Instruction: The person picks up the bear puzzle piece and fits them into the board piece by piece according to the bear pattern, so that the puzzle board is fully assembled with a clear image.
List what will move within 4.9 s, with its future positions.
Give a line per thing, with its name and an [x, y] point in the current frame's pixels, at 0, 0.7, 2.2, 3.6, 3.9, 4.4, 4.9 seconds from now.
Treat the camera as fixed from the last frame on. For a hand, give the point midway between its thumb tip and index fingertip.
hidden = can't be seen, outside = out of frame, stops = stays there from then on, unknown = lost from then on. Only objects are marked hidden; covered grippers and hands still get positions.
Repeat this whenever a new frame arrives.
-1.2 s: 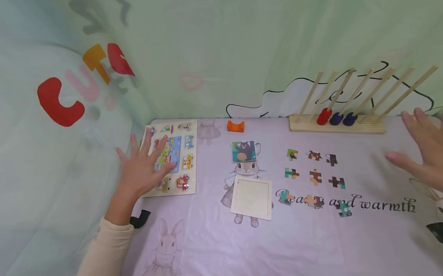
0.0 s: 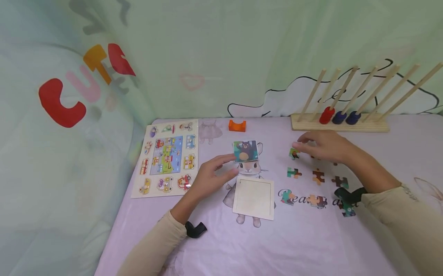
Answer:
square wooden puzzle board: [254, 198] [253, 199] [247, 186] stops
green corner puzzle piece: [294, 153] [294, 153] [276, 155] [236, 175] stops
left hand: [247, 164] [251, 184] [243, 177] stops
right hand: [305, 145] [305, 151] [285, 152] [250, 170] stops

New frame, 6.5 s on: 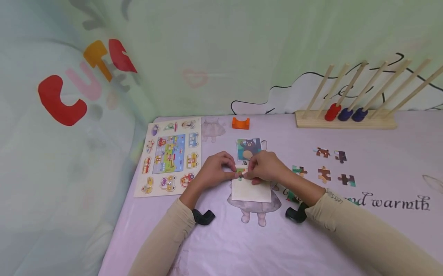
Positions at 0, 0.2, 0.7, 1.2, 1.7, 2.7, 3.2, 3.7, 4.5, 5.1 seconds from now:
right hand: [258, 176] [257, 175] [258, 175] [258, 175] [265, 168] [328, 141] [337, 144] [333, 151] [334, 153] [337, 150]

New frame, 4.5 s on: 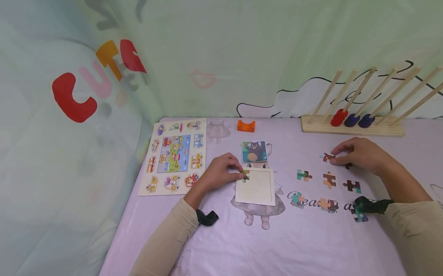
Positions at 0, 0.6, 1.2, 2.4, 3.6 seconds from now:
brown bear-face puzzle piece: [329, 158] [329, 157] [319, 157] [280, 167] [256, 176]
right hand: [340, 158] [343, 155] [334, 155] [292, 164] [270, 173]

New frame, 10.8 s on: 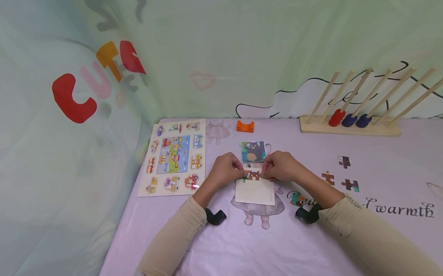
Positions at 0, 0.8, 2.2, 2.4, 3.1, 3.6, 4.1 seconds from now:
right hand: [273, 174] [278, 173] [336, 153] [343, 153] [350, 158] stops

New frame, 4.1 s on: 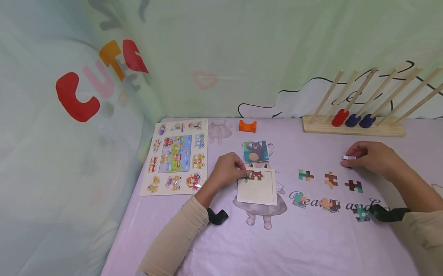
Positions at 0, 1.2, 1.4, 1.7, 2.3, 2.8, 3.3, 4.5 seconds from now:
dark purple corner puzzle piece: [349, 159] [320, 164] [313, 166] [303, 167] [286, 170] [278, 173] [272, 175] [266, 176]
right hand: [354, 160] [329, 161] [322, 162] [312, 163] [297, 167] [289, 169] [283, 172] [276, 173]

